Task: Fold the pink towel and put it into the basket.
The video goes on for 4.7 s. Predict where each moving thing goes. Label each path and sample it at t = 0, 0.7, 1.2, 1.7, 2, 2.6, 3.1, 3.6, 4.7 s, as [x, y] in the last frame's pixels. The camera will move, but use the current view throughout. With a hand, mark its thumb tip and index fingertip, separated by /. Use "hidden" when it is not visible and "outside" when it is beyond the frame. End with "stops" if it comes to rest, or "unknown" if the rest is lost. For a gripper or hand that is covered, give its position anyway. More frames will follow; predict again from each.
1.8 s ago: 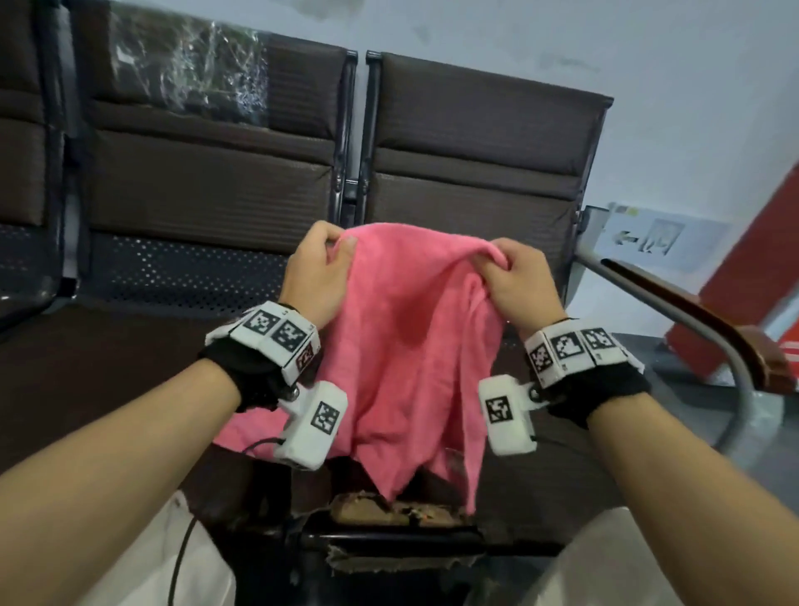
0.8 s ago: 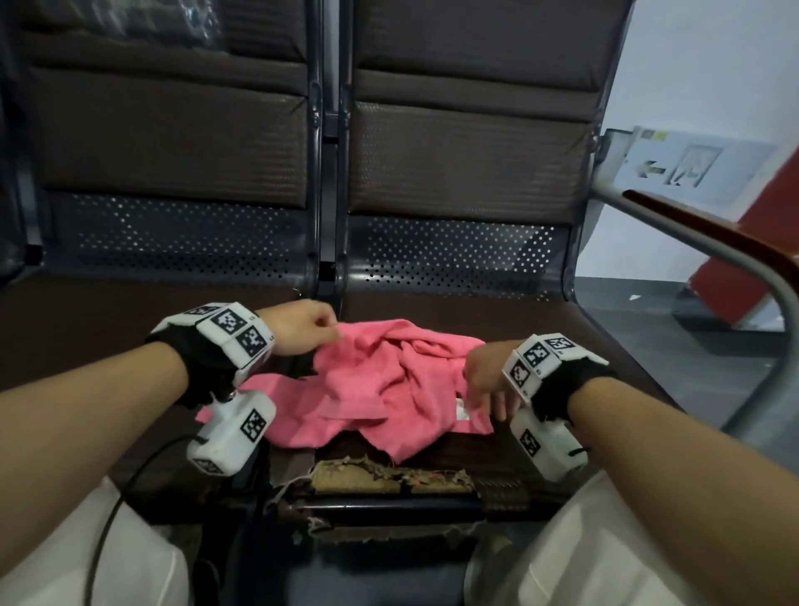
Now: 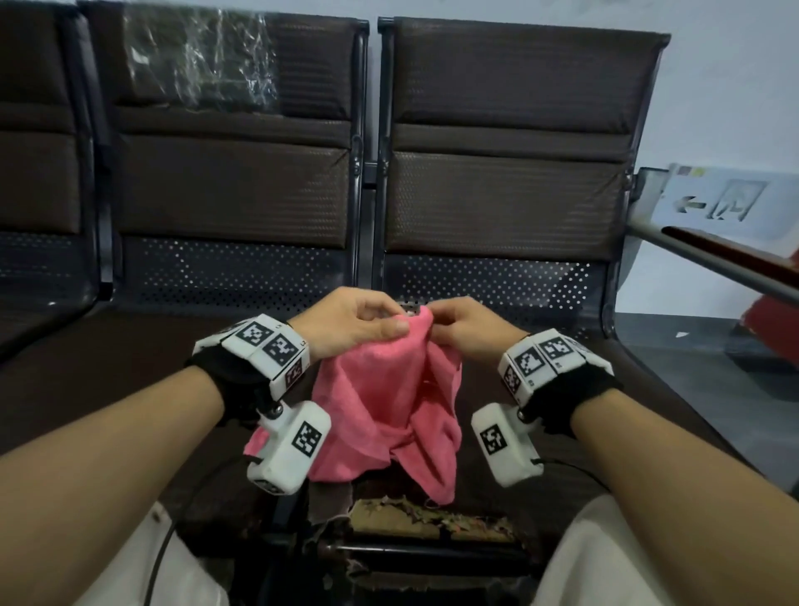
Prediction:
pink towel: [390, 400] [383, 352] [370, 359] [381, 371] [378, 368] [370, 379] [369, 401] [379, 412] [397, 360]
left hand: [406, 330]/[410, 327] [355, 259]/[361, 265] [369, 300]/[370, 301] [394, 296]/[394, 321] [374, 308]/[383, 308] [280, 280]/[298, 286] [278, 297]/[283, 312] [288, 341]/[286, 335] [268, 212]/[268, 220]
right hand: [428, 330]/[412, 333] [439, 267]/[431, 255] [400, 286]/[403, 286] [393, 309]/[398, 314] [393, 327]/[415, 327] [464, 407]/[478, 385] [483, 386]/[485, 375] [508, 388]/[501, 379] [561, 212]/[552, 217]

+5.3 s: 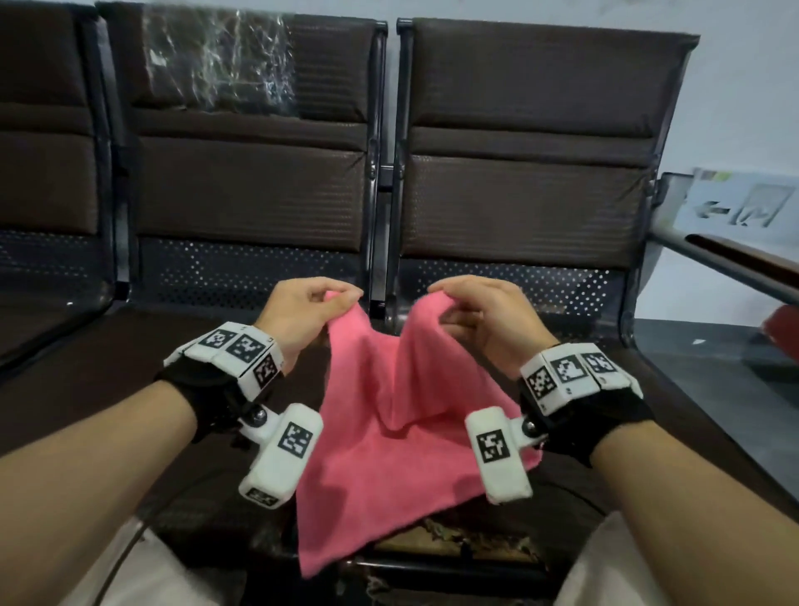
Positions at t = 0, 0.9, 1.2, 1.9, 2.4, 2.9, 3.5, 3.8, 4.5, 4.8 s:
pink towel: [397, 425] [399, 448] [400, 447] [388, 431] [415, 437] [462, 283] [472, 467] [466, 473] [441, 424] [439, 423]
left hand: [357, 295]/[360, 294] [391, 329]/[404, 328] [387, 336]/[405, 334] [343, 281]/[355, 298] [402, 330]/[387, 336] [400, 123]/[397, 130] [430, 432]/[431, 430] [428, 445]/[428, 452] [399, 373]/[389, 350] [425, 403]/[425, 389]
right hand: [444, 297]/[429, 295] [385, 342]/[401, 343] [384, 342]/[394, 342] [414, 358]/[416, 319] [509, 337]/[494, 332] [561, 123]/[529, 119] [544, 462]/[536, 441] [565, 461]/[539, 444] [482, 394]/[485, 382] [487, 480]/[470, 439]

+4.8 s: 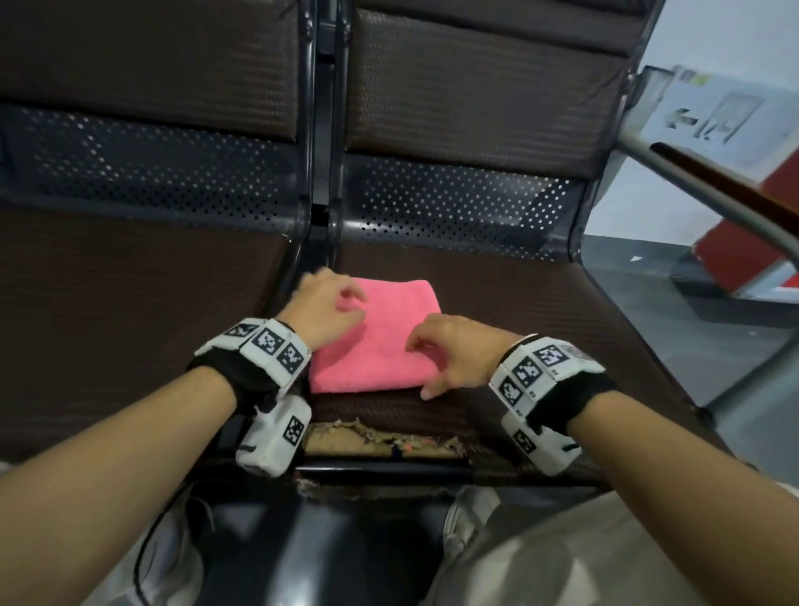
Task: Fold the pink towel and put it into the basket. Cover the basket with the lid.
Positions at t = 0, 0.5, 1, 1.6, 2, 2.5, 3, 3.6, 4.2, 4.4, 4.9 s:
pink towel: [378, 335] [388, 306] [386, 320] [380, 279] [460, 250] outside outside outside outside stops
left hand: [365, 314]/[366, 301] [349, 320]/[358, 307] [340, 301]/[343, 294] [374, 292]/[357, 223] [494, 260]/[484, 211] outside outside outside outside outside outside
right hand: [423, 388]/[410, 350] [441, 310]/[434, 304] [422, 300]/[437, 298] [396, 237]/[417, 228] [520, 173]/[567, 112] outside outside outside outside outside [767, 575]/[766, 582]

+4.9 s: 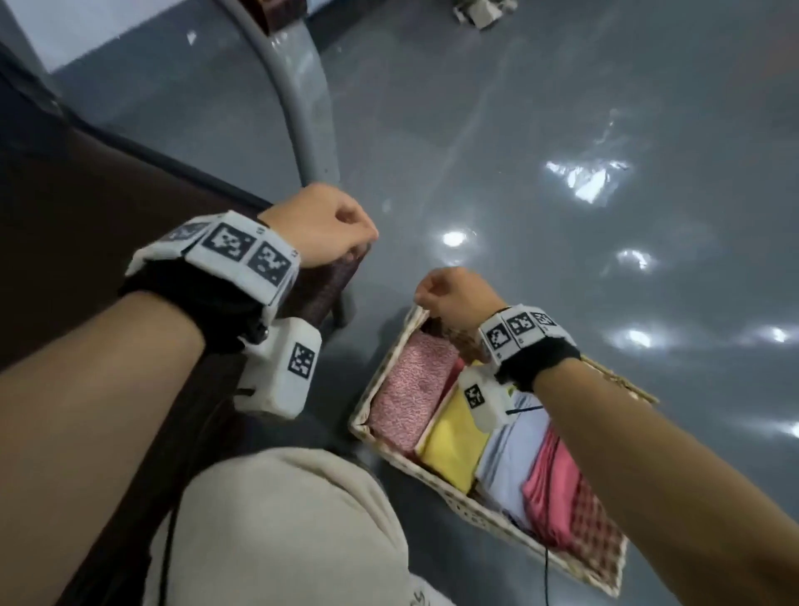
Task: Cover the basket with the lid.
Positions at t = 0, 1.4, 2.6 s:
woven wicker basket lid: [618, 380] [587, 256] [517, 426]
left hand: [367, 225]/[377, 238] [445, 264]/[450, 244] [408, 405]/[408, 346]
right hand: [417, 296]/[421, 298] [624, 371]/[636, 366] [608, 511]/[638, 487]

